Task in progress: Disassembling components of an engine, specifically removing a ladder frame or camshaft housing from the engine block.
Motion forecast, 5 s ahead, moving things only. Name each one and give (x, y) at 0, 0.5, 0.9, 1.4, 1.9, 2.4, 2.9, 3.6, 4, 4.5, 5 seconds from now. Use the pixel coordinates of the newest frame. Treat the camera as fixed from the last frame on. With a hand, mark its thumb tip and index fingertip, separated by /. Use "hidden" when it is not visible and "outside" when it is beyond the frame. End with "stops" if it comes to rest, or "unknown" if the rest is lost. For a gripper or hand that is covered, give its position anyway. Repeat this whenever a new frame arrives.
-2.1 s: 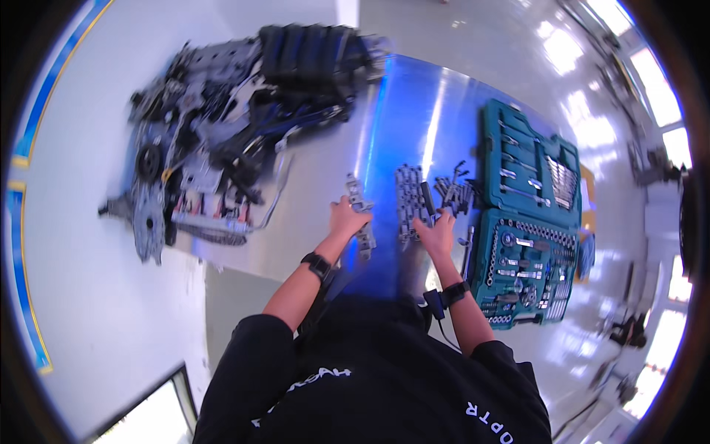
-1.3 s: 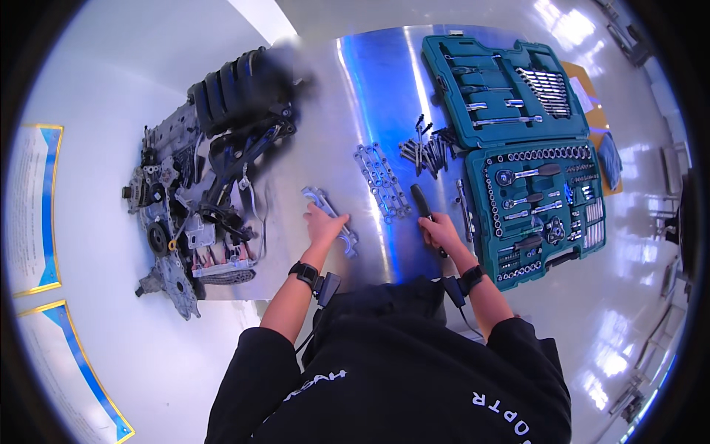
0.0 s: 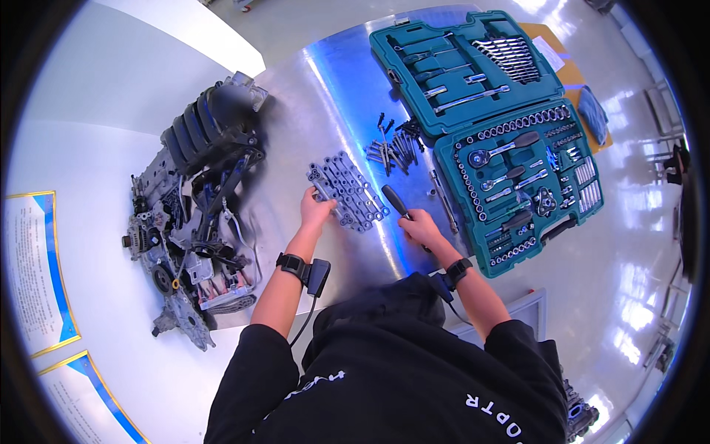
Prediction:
large aluminium camshaft bearing cap: (331, 199) (327, 198) (318, 198) (310, 194) (312, 176) (310, 113) (334, 78) (337, 73) (359, 79) (352, 81) (352, 81)
bunch of small camshaft bearing caps: (356, 190) (354, 190) (341, 194) (336, 192) (336, 178) (336, 121) (358, 83) (356, 80) (377, 82) stops
black-handled ratchet wrench: (409, 220) (399, 209) (376, 222) (413, 229) (423, 233) (426, 235) (429, 243) (422, 236) (424, 236) (419, 230) (422, 203)
left hand: (335, 198)/(319, 183) (336, 198)/(319, 185) (334, 205)/(312, 188) (348, 215)/(313, 187) (342, 203)/(313, 175) (329, 147)/(320, 112) (368, 105)/(343, 79) (371, 88)/(334, 75) (392, 83)/(354, 78) (332, 107)/(332, 102) (338, 216)/(344, 213)
right hand: (402, 218)/(405, 223) (394, 207)/(393, 194) (369, 223)/(364, 212) (407, 230)/(404, 230) (416, 234)/(419, 239) (421, 237)/(421, 241) (423, 244)/(424, 248) (418, 237)/(418, 241) (418, 237)/(419, 240) (415, 231)/(414, 235) (424, 211)/(427, 203)

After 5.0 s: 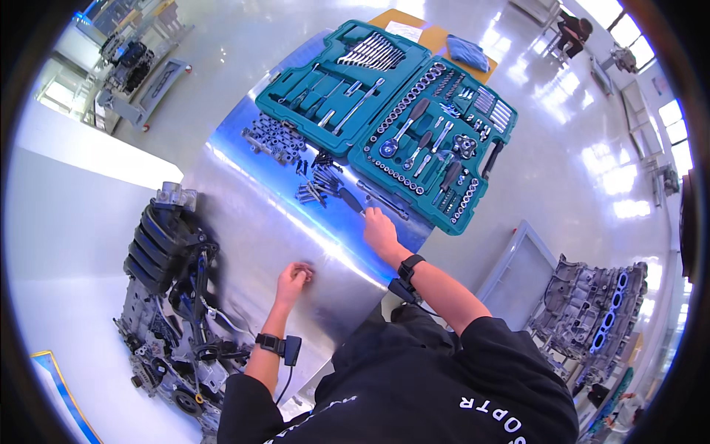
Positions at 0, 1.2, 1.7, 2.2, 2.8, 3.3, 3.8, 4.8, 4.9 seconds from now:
steel camshaft with sprocket: hidden (627, 312) (627, 312) (627, 312) (627, 312) (627, 312) (626, 315) (601, 311) (601, 311)
left hand: (304, 268)/(307, 263) (416, 194)/(415, 181) (546, 158)/(551, 160) (588, 190)/(589, 194) (609, 208)/(607, 211) (629, 238)/(624, 242) (650, 262)/(644, 269) (640, 259)/(628, 263) (640, 258)/(628, 263)
right hand: (370, 221)/(369, 214) (491, 328)/(487, 330) (528, 311)/(523, 310) (507, 301)/(502, 301) (530, 281)/(526, 279) (559, 363)/(557, 362) (601, 373)/(603, 374) (595, 369)/(598, 372) (595, 369)/(598, 373)

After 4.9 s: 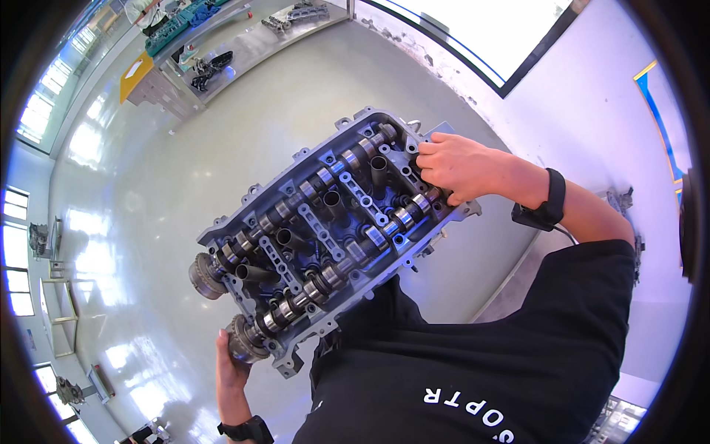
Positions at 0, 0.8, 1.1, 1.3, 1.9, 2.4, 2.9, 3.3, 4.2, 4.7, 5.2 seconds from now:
steel camshaft with sprocket: (349, 261) (349, 255) (338, 248) (334, 252) (402, 350) (465, 377) (545, 351) (552, 322) (562, 305) (558, 313) (580, 351)
left hand: (218, 327)/(243, 315) (218, 326)/(239, 317) (201, 327)/(223, 316) (180, 327)/(204, 313) (186, 351)/(212, 335) (322, 364)/(336, 359) (477, 298)/(473, 305) (535, 249)/(527, 260) (546, 239)/(538, 249) (555, 260)/(546, 270) (578, 303)/(566, 309)
right hand: (454, 194)/(442, 176) (451, 192)/(438, 175) (456, 189)/(446, 169) (469, 196)/(460, 175) (519, 339)/(523, 330) (534, 363)/(539, 356) (565, 355)/(569, 349) (543, 354)/(547, 350) (553, 345)/(556, 342) (566, 356)/(565, 358) (556, 379)/(553, 381)

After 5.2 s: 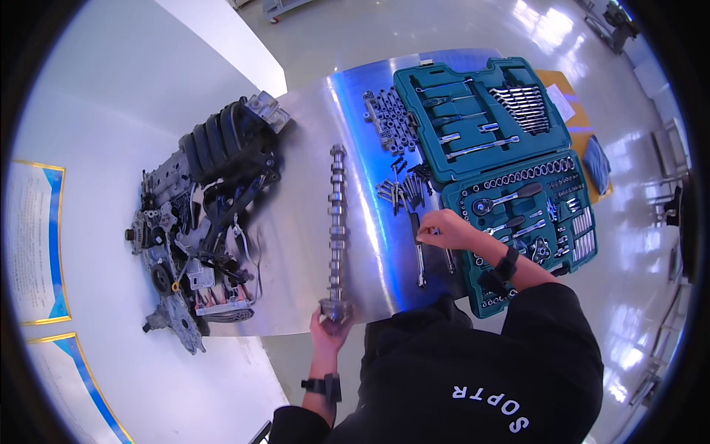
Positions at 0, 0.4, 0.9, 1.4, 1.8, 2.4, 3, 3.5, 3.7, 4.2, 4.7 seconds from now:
steel camshaft with sprocket: (337, 233) (341, 177) (343, 137) (356, 122) (360, 121) (368, 121) (362, 124) (371, 135) (371, 135) hidden hidden
left hand: (319, 311)/(338, 304) (322, 243)/(342, 241) (331, 189)/(350, 190) (359, 175)/(357, 176) (366, 167)/(358, 171) (382, 167)/(361, 174) (376, 170)/(365, 173) (363, 228)/(364, 231) (420, 254)/(421, 257) (526, 358)/(525, 359) (595, 369)/(592, 369)
right hand: (419, 235)/(422, 230) (450, 259)/(452, 257) (457, 284)/(458, 283) (463, 283)/(465, 282) (464, 286)/(466, 285) (464, 285)/(465, 285) (454, 295)/(456, 295) (448, 355)/(449, 353) (457, 377)/(457, 374) outside outside

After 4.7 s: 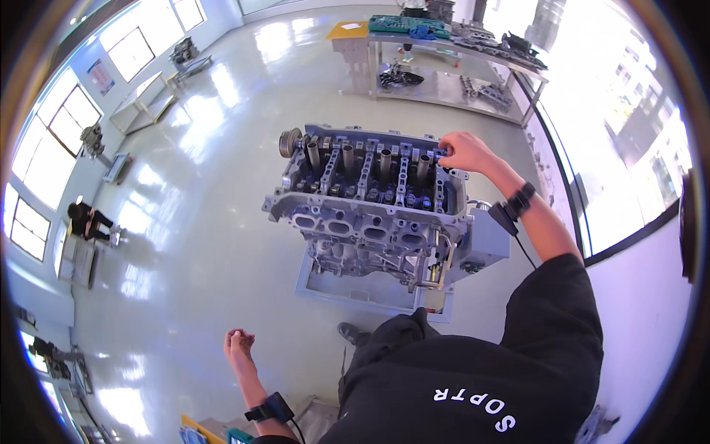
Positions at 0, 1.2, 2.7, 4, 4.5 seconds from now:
steel camshaft with sprocket: (366, 148) (352, 149) (222, 255) outside outside
left hand: (237, 328)/(241, 328) (287, 129)/(298, 146) (176, 290)/(196, 288) outside outside
right hand: (444, 154)/(445, 143) (439, 171)/(442, 161) (331, 173)/(319, 153) outside outside

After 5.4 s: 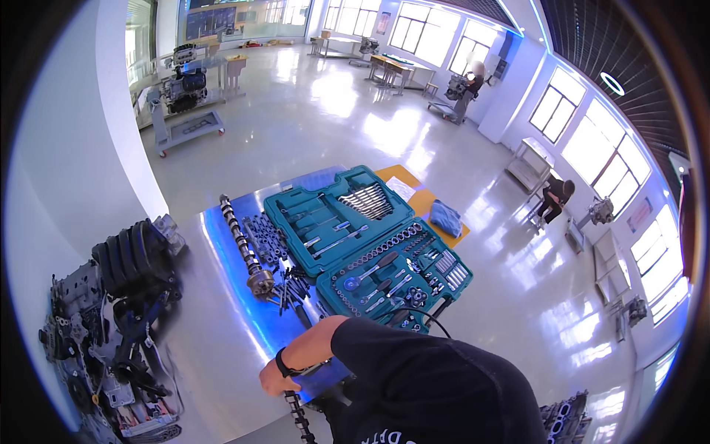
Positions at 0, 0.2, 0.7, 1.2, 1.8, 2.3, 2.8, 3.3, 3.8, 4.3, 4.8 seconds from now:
steel camshaft with sprocket: (306, 433) (305, 435) (297, 430) (297, 427) (265, 394) (226, 339) (217, 277) (216, 256) stops
left hand: (287, 404)/(299, 401) (285, 405)/(298, 402) (284, 404)/(297, 399) (284, 407)/(298, 401) (281, 436)/(292, 425) (246, 395)/(259, 386) (210, 322)/(235, 322) (212, 286)/(217, 290) (222, 291)/(207, 300) (226, 295)/(201, 300) (241, 287)/(215, 297)
right hand: (300, 383)/(288, 381) (296, 386)/(284, 383) (289, 378)/(277, 376) (279, 378)/(270, 375) (347, 354)/(347, 351) (362, 340)/(359, 339) (351, 363)/(349, 361) (355, 383)/(352, 382) (355, 383)/(351, 382) (355, 382)/(352, 381) (360, 381)/(356, 380)

